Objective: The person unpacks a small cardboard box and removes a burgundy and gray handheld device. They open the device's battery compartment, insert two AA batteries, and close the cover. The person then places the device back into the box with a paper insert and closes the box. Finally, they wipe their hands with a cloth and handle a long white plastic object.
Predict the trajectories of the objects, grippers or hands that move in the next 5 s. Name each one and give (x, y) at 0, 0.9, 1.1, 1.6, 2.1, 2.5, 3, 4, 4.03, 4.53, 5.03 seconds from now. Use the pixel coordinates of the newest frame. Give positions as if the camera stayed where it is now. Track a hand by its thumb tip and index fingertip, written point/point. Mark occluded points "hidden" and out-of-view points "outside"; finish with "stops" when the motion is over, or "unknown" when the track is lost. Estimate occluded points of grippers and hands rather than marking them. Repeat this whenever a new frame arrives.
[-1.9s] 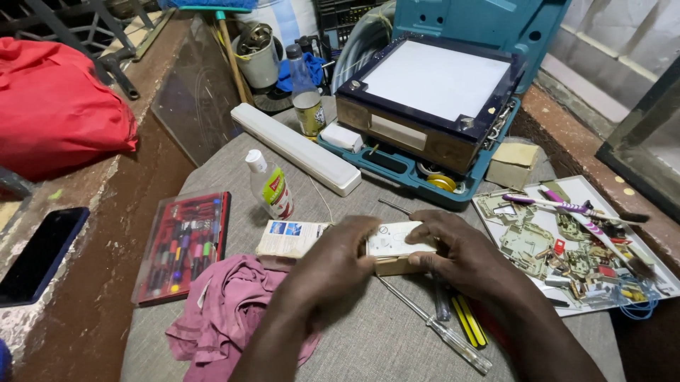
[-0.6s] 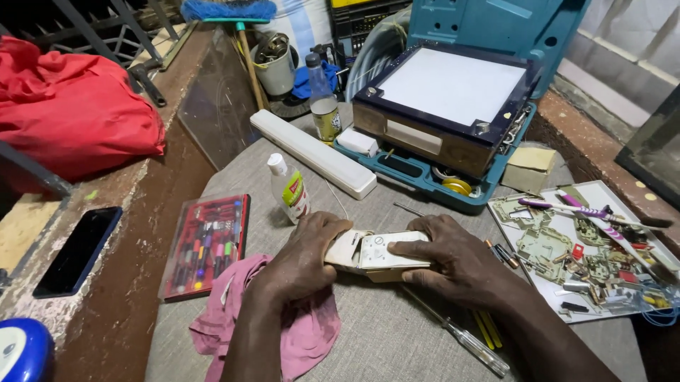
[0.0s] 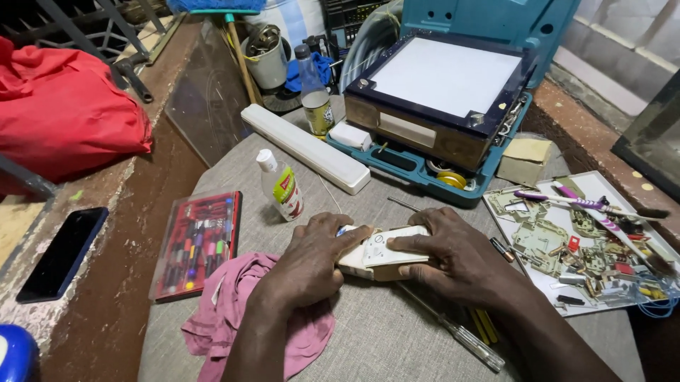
white Philips cardboard box: (346, 246) (350, 242) (349, 242) (376, 247) (371, 244) (379, 248) (357, 243) stops
brown cardboard inner tray with paper insert: (393, 253) (418, 248) (414, 249) (414, 244) (414, 240) (422, 242) (395, 240) (392, 236) stops
left hand: (329, 278)/(371, 229) (313, 208)/(347, 208) (305, 197)/(340, 217) (318, 204)/(365, 210) (308, 197)/(351, 213) (319, 202)/(357, 223) (298, 197)/(336, 218) stops
right hand: (408, 270)/(389, 243) (418, 250)/(410, 224) (411, 251)/(402, 224) (421, 230)/(395, 206) (496, 204)/(436, 194) (458, 216)/(420, 208) (418, 259)/(408, 250) (410, 254)/(407, 245) (410, 253)/(411, 240) (417, 261)/(399, 221) (404, 257)/(398, 234)

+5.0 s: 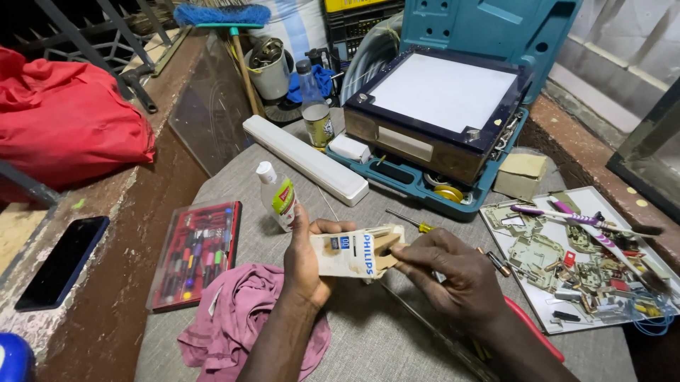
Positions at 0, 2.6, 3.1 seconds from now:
white Philips cardboard box: (354, 253) outside outside
pink cloth: (240, 320) (240, 320) (254, 313)
left hand: (298, 209)/(335, 232) (256, 376)/(222, 333) (240, 337)/(242, 310)
right hand: (401, 271)/(395, 248) (432, 233)/(422, 223) (410, 255)/(406, 243)

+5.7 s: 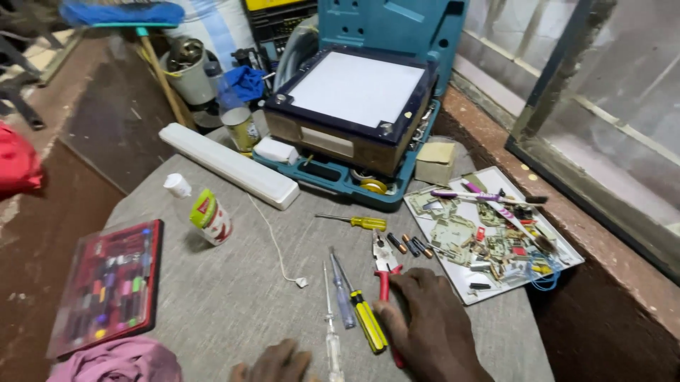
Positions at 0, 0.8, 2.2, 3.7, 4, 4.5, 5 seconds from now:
pink cloth: (119, 363) (119, 363) outside (231, 358) (237, 364) (206, 337) outside
clear-handled screwdriver: (331, 337) (345, 314) (350, 306) stops
bluish translucent screwdriver: (343, 295) (355, 273) (350, 278) stops
red-handled pliers: (386, 278) (383, 271) (400, 256) (394, 278) stops
left hand: outside/(304, 357) (340, 337)/(355, 319) outside outside/(161, 369) outside/(161, 373) outside/(167, 363) outside/(155, 368)
right hand: (377, 302)/(389, 278) (375, 283)/(392, 284) (393, 274)/(390, 266) (205, 343)/outside (230, 343)/(239, 310) outside (200, 364)/(189, 320)

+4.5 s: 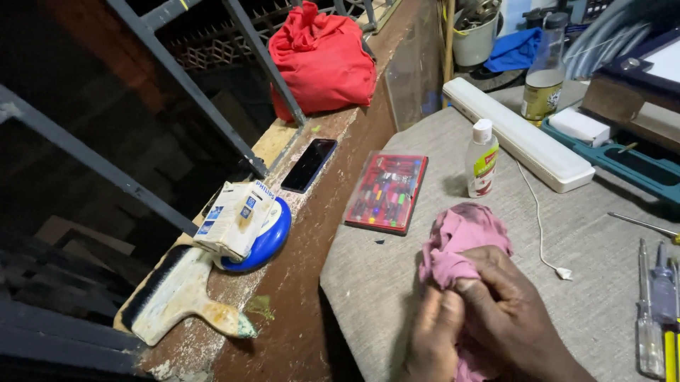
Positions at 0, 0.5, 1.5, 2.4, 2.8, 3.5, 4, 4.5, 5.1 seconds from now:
pink cloth: (463, 255) (445, 297) (488, 304) (454, 282) (443, 310) (368, 275) (349, 255) (358, 246) (350, 248)
left hand: (453, 294)/(436, 254) (379, 279)/(419, 254) (369, 303)/(431, 249) (454, 295)/(451, 264) (450, 321)/(447, 283) (378, 295)/(380, 265) (380, 281)/(365, 245) (399, 252)/(390, 234) (508, 159)/(486, 142)
right hand: (459, 281)/(446, 269) (475, 269)/(474, 232) (469, 268)/(461, 246) (465, 271)/(457, 275) (469, 269)/(452, 268) (476, 254)/(472, 266) (469, 257)/(466, 273) (470, 255)/(470, 270) (486, 250)/(485, 258)

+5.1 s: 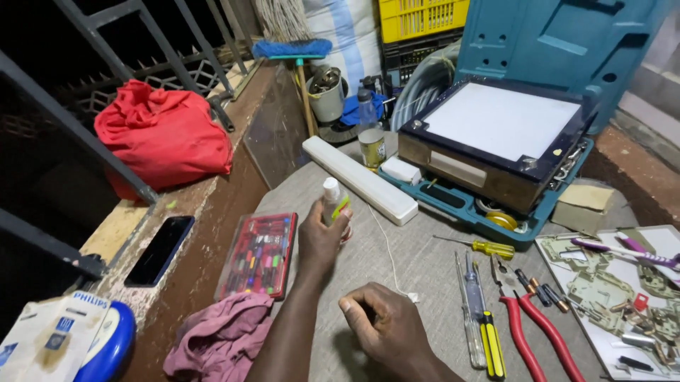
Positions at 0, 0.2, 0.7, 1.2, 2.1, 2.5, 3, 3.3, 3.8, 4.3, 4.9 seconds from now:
small white-capped bottle with green label: (337, 208) (337, 221) (377, 265) (316, 198) (296, 178) stops
long white plastic lamp: (360, 179) (360, 179) (360, 179) (360, 179) (360, 179) (356, 177) (368, 227) (378, 275) (366, 270) (353, 264) (346, 265)
left hand: (348, 213)/(330, 199) (349, 220)/(343, 216) (379, 273)/(381, 245) (328, 199)/(316, 194) (323, 194)/(310, 167) (390, 220)/(409, 198) (392, 312)/(397, 284) (423, 372)/(413, 355) (343, 245)/(343, 239) (323, 233)/(372, 239) (312, 236)/(364, 240)
right hand: (345, 303)/(347, 310) (351, 294)/(348, 293) (377, 260)/(385, 233) (384, 257)/(412, 214) (374, 266)/(373, 262) (403, 252)/(403, 245) (403, 251)/(404, 241) (375, 270)/(377, 271) (356, 302)/(383, 260) (371, 288)/(372, 275) (366, 288)/(365, 270)

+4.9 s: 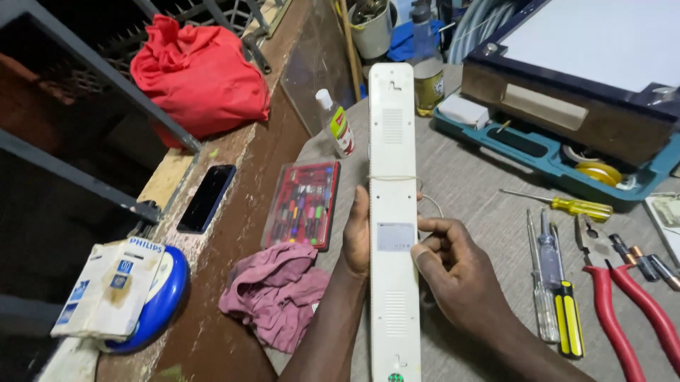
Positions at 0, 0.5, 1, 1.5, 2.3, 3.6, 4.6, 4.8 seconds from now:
long white plastic lamp: (393, 221) (393, 221) (394, 222) (398, 231) (404, 233) (397, 229) (405, 229) (398, 231)
left hand: (357, 189)/(417, 194) (356, 188)/(414, 193) (356, 189)/(414, 192) (357, 188)/(416, 189) (371, 187)/(414, 183) (359, 195)/(405, 186) (377, 197)/(390, 166) (372, 197)/(399, 181)

